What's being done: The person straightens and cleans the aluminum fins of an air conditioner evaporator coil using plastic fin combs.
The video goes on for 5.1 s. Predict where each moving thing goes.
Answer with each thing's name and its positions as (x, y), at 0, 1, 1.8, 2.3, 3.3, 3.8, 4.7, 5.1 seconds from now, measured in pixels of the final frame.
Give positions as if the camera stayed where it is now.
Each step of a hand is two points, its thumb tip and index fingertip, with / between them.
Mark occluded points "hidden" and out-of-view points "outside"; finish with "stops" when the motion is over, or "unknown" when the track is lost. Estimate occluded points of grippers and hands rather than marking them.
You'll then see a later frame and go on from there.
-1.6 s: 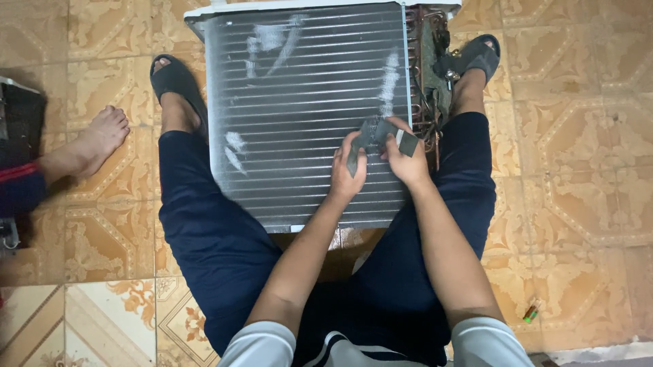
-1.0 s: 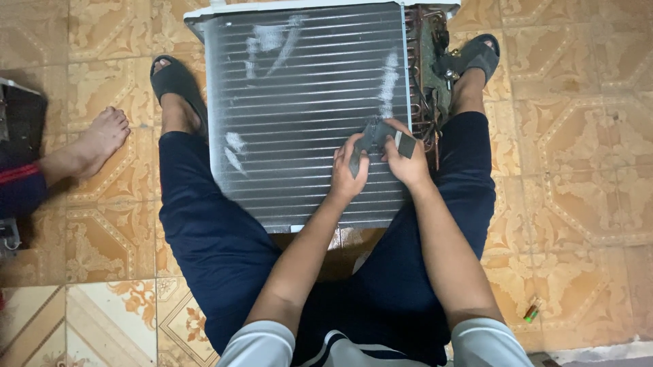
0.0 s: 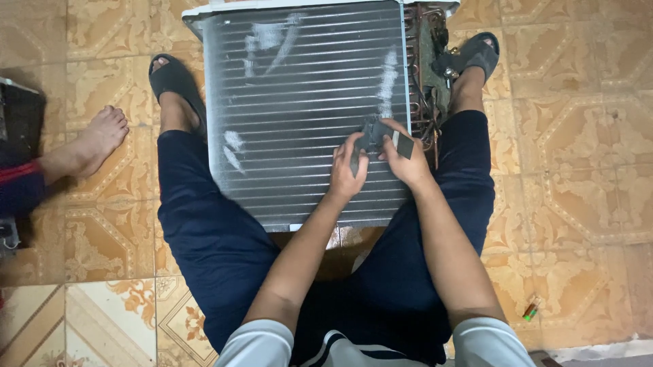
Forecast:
right hand: (386, 140)/(378, 121) (388, 137)/(382, 119) (387, 138)/(381, 118) (396, 133)/(394, 114) (386, 139)/(382, 120) (383, 140)/(377, 120) (393, 133)/(394, 116) (395, 134)/(393, 118)

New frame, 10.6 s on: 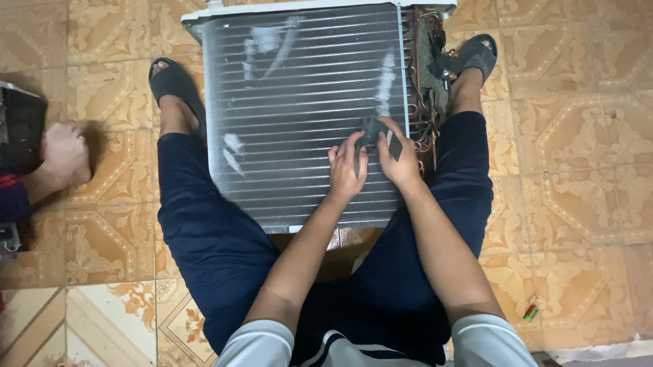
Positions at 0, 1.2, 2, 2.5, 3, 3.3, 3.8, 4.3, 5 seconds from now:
gray fin comb with white tape band: (388, 139) (389, 138) (392, 133) (397, 132) (392, 134) (389, 134) (389, 134) (403, 129) (388, 139)
plain gray tapered fin comb: (359, 147) (360, 146) (359, 144) (354, 144) (355, 143) (355, 142) (357, 143) (351, 142) (342, 145)
left hand: (363, 151)/(362, 134) (364, 150)/(364, 133) (363, 149)/(362, 131) (360, 147)/(356, 132) (361, 148)/(358, 132) (360, 147)/(357, 130) (361, 147)/(360, 130) (356, 146)/(351, 131) (349, 149)/(344, 133)
right hand: (380, 135)/(377, 118) (382, 134)/(378, 115) (384, 133)/(380, 115) (391, 129)/(389, 113) (384, 131)/(381, 115) (382, 130)/(379, 112) (379, 133)/(378, 113) (397, 127)/(398, 109) (383, 141)/(378, 125)

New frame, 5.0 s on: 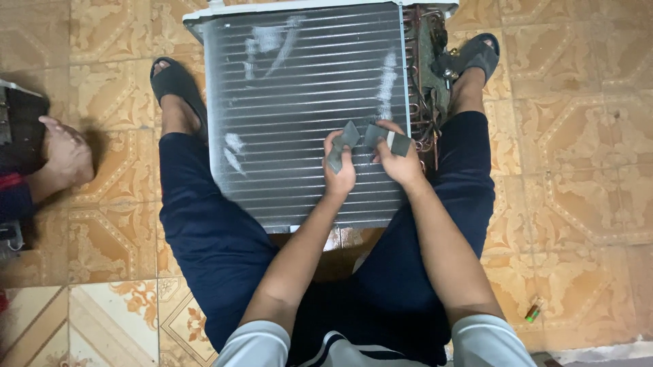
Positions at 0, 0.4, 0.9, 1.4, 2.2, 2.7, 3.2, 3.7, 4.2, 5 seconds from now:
plain gray tapered fin comb: (342, 145) (349, 150) (351, 151) stops
left hand: (349, 149)/(343, 133) (352, 155)/(351, 138) (354, 156)/(355, 140) (359, 160)/(362, 145) (361, 160)/(361, 145) (361, 161)/(361, 147) (360, 162)/(360, 147) (360, 161)/(361, 146) (361, 161)/(361, 147) (357, 158)/(357, 143)

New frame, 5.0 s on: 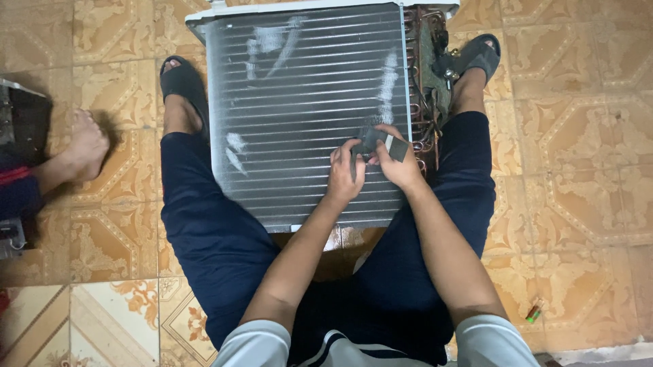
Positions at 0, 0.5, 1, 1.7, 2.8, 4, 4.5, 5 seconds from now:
gray fin comb with white tape band: (388, 143) (400, 136) (396, 137) (393, 141) (383, 146) (401, 138) stops
left hand: (359, 158)/(359, 142) (349, 153)/(345, 138) (351, 154)/(348, 138) (351, 155)/(348, 140) (355, 156)/(355, 142) (352, 155)/(351, 141) (357, 156)/(355, 142) (359, 159)/(356, 141)
right hand: (379, 142)/(374, 127) (395, 134)/(390, 120) (389, 137)/(387, 122) (386, 141)/(384, 125) (376, 146)/(372, 129) (395, 137)/(391, 123) (401, 139)/(398, 125) (398, 145)/(397, 128)

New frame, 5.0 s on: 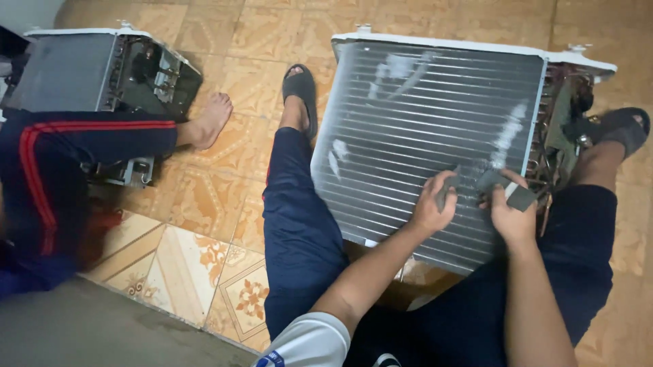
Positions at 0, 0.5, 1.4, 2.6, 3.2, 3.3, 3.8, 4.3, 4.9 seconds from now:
plain gray tapered fin comb: (447, 188) (447, 187) (442, 184) (459, 193) stops
left hand: (451, 193)/(453, 175) (453, 190)/(454, 173) (446, 186)/(448, 172) (470, 203)/(464, 181) stops

